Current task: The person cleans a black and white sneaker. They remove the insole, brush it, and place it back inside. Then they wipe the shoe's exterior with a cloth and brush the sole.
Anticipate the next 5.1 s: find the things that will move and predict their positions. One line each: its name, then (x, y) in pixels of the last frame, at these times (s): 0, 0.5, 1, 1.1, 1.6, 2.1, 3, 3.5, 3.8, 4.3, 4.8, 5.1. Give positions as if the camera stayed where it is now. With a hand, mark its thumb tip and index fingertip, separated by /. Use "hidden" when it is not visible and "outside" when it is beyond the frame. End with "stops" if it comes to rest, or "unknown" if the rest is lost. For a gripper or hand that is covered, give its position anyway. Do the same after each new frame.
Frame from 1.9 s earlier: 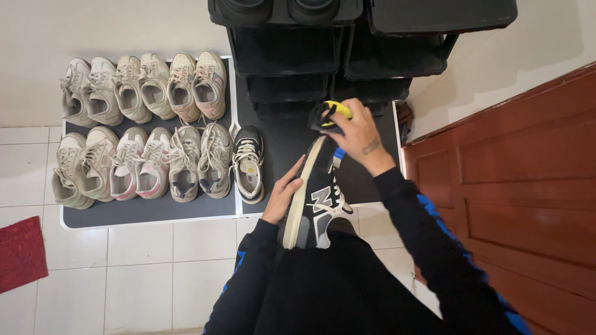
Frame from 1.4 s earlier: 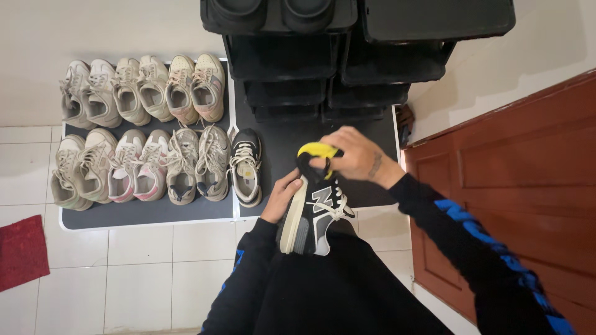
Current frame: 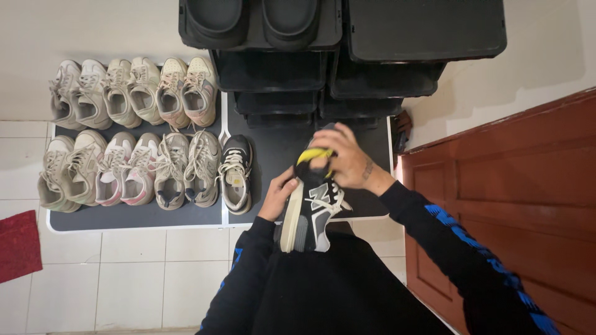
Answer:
black and white sneaker: (309, 200) (313, 199) (326, 199) (328, 193) (307, 161) (308, 165) (292, 175) (289, 175) (280, 172) (292, 172) (281, 167) (283, 163)
dark cleaning cloth with yellow patch: (315, 164) (309, 188) (335, 125) (342, 114) (330, 195) (312, 182) (333, 206) (330, 189) (373, 187) (327, 205) (347, 191) (361, 202)
left hand: (296, 181)/(300, 164) (306, 181)/(306, 156) (312, 189)/(308, 163) (313, 184)/(305, 157) (294, 160)/(273, 141) (298, 173)/(276, 152) (276, 178)/(248, 162) (274, 180)/(249, 167) (258, 184)/(258, 167) (282, 184)/(298, 172) (266, 180)/(278, 160) (269, 177)/(281, 156)
right hand: (331, 168)/(314, 166) (331, 187)/(314, 185) (344, 136)/(335, 124) (343, 135)/(340, 118) (328, 210)/(330, 190) (309, 193)/(312, 173) (339, 221)/(336, 204) (334, 204)/(327, 185) (380, 188)/(384, 174) (319, 221)/(320, 204) (347, 192)/(342, 183) (358, 212)/(355, 198)

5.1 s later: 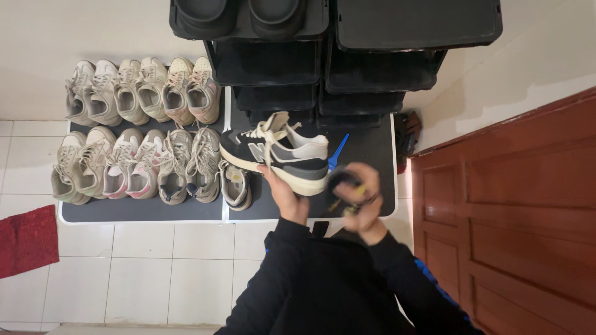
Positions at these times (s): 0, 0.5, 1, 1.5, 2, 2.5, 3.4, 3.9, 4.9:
black and white sneaker: (275, 156) (286, 161) (290, 169) (295, 163) (298, 165) (293, 164) (274, 150) (295, 162) (296, 185)
dark cleaning cloth with yellow patch: (346, 193) (322, 211) (356, 185) (334, 202) (308, 216) (326, 184) (340, 189) (337, 181) (352, 199)
left hand: (259, 169)/(273, 151) (269, 172)/(289, 158) (272, 175)/(283, 160) (274, 186)/(285, 171) (286, 191)/(288, 175) (295, 188)/(289, 175) (269, 177)/(263, 165) (283, 185)/(283, 172) (261, 151)/(261, 134)
right hand: (343, 203)/(339, 188) (318, 210)/(321, 211) (365, 182)/(365, 166) (325, 210)/(329, 195) (311, 222)/(299, 210) (320, 186)/(326, 166) (339, 189)/(339, 167) (326, 171)/(324, 139) (342, 199)/(359, 171)

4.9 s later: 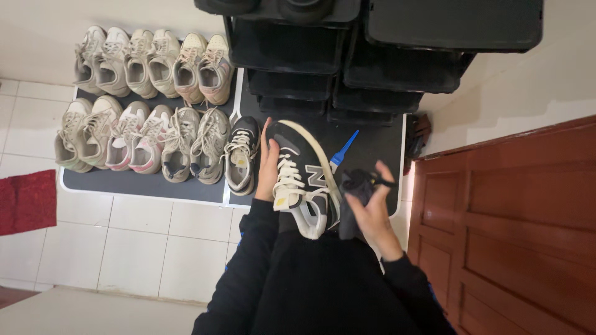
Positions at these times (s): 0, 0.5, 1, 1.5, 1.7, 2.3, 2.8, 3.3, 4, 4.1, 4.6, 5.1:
black and white sneaker: (302, 177) (310, 188) (301, 173) (316, 198) (296, 183) (301, 176) (323, 183) (321, 163) (316, 157) (317, 156) (315, 175) (314, 186)
dark cleaning cloth with yellow patch: (358, 197) (351, 168) (340, 174) (323, 133) (317, 139) (320, 127) (345, 123) (361, 185) (354, 203) (366, 202) (340, 185) (327, 149)
left hand: (270, 138)/(271, 120) (303, 152)/(294, 124) (273, 130)/(276, 109) (316, 152)/(313, 131) (292, 139)/(294, 116) (299, 129)/(302, 111) (332, 136)/(332, 117) (298, 110)/(303, 92) (290, 109)/(295, 92) (291, 107)/(296, 91) (292, 130)/(296, 118) (295, 140)/(304, 123)
right hand: (347, 195)/(368, 169) (341, 155)/(368, 135) (334, 184)/(337, 161) (324, 139)/(326, 116) (321, 154)/(322, 132) (328, 138)/(333, 118) (350, 123)/(351, 96) (367, 183)/(362, 160) (356, 205)/(349, 185) (370, 201)/(366, 180) (341, 192)/(346, 177) (339, 151)/(343, 133)

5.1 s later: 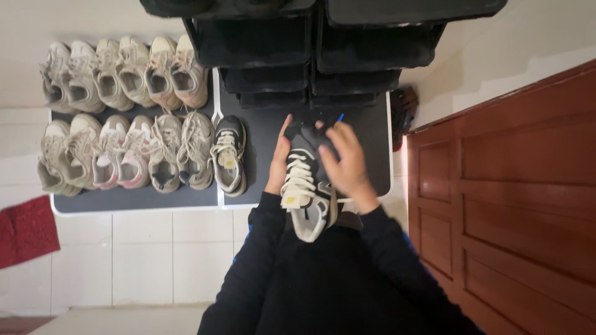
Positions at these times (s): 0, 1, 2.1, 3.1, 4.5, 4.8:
black and white sneaker: (306, 182) (283, 167) (286, 163) (307, 197) (319, 190) (321, 191)
dark cleaning cloth with yellow patch: (314, 144) (317, 187) (343, 215) (303, 148) (322, 135) (305, 126)
left hand: (280, 139)/(289, 119) (246, 125)/(254, 105) (229, 136)/(254, 118) (286, 140)/(310, 145) (289, 144)/(300, 119) (294, 149)/(296, 127)
right hand: (327, 145)/(329, 126) (314, 197)/(313, 179) (341, 200)/(336, 187) (320, 155)/(294, 150) (323, 151)/(315, 124) (301, 129)/(304, 111)

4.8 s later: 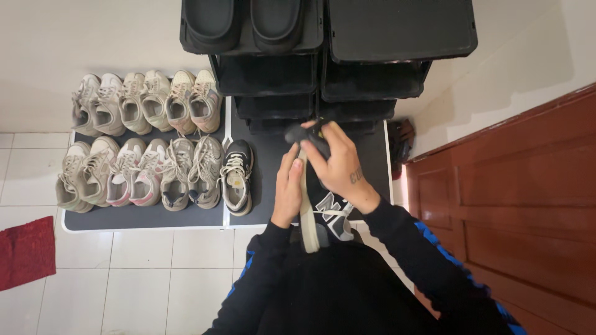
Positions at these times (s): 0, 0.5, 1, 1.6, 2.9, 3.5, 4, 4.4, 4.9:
black and white sneaker: (323, 200) (321, 204) (320, 199) (319, 198) (293, 195) (297, 190) (303, 175) (282, 158) (290, 167)
dark cleaning cloth with yellow patch: (309, 140) (301, 153) (328, 119) (314, 135) (337, 182) (322, 150) (336, 162) (348, 228) (337, 192)
left hand: (299, 161)/(301, 143) (293, 159)/(303, 150) (295, 166)/(304, 140) (294, 168)/(303, 146) (254, 149)/(299, 143) (260, 142)/(288, 134) (254, 139)/(282, 127) (226, 139)/(246, 119) (242, 145)/(257, 129)
right hand: (306, 141)/(309, 127) (294, 164)/(295, 141) (328, 95)/(321, 99) (308, 120)/(309, 119) (333, 191)/(329, 171) (320, 156)/(322, 142) (340, 156)/(337, 143) (349, 212)/(340, 203) (334, 205)/(328, 188)

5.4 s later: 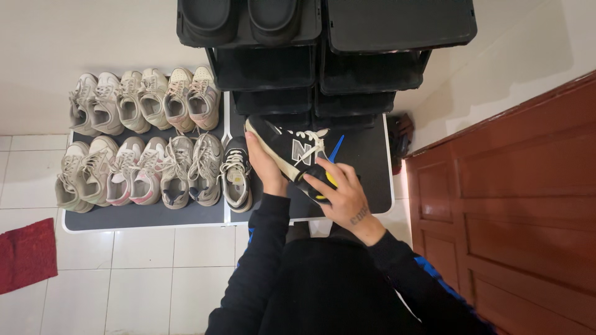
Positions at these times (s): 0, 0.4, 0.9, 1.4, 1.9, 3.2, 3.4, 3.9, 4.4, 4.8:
black and white sneaker: (291, 158) (315, 189) (291, 156) (292, 156) (310, 179) (303, 154) (290, 154) (304, 149) (313, 161) (314, 154)
dark cleaning cloth with yellow patch: (319, 183) (295, 137) (332, 186) (316, 179) (304, 147) (324, 191) (360, 196) (326, 181) (359, 189) (351, 175)
left hand: (245, 135)/(258, 121) (287, 145)/(279, 131) (254, 132)/(237, 116) (260, 132)/(250, 114) (283, 145)/(269, 127) (271, 129)/(262, 112) (248, 125)/(246, 106) (271, 127)/(263, 106) (258, 134)/(280, 117) (281, 141)/(294, 130)
right hand: (316, 195)/(306, 177) (294, 146)/(291, 126) (328, 197)/(325, 178) (315, 199)/(317, 178) (301, 160)/(304, 138) (320, 210)/(316, 183) (351, 206)/(350, 183) (326, 200)/(318, 171) (374, 185)/(355, 169) (327, 199)/(348, 154)

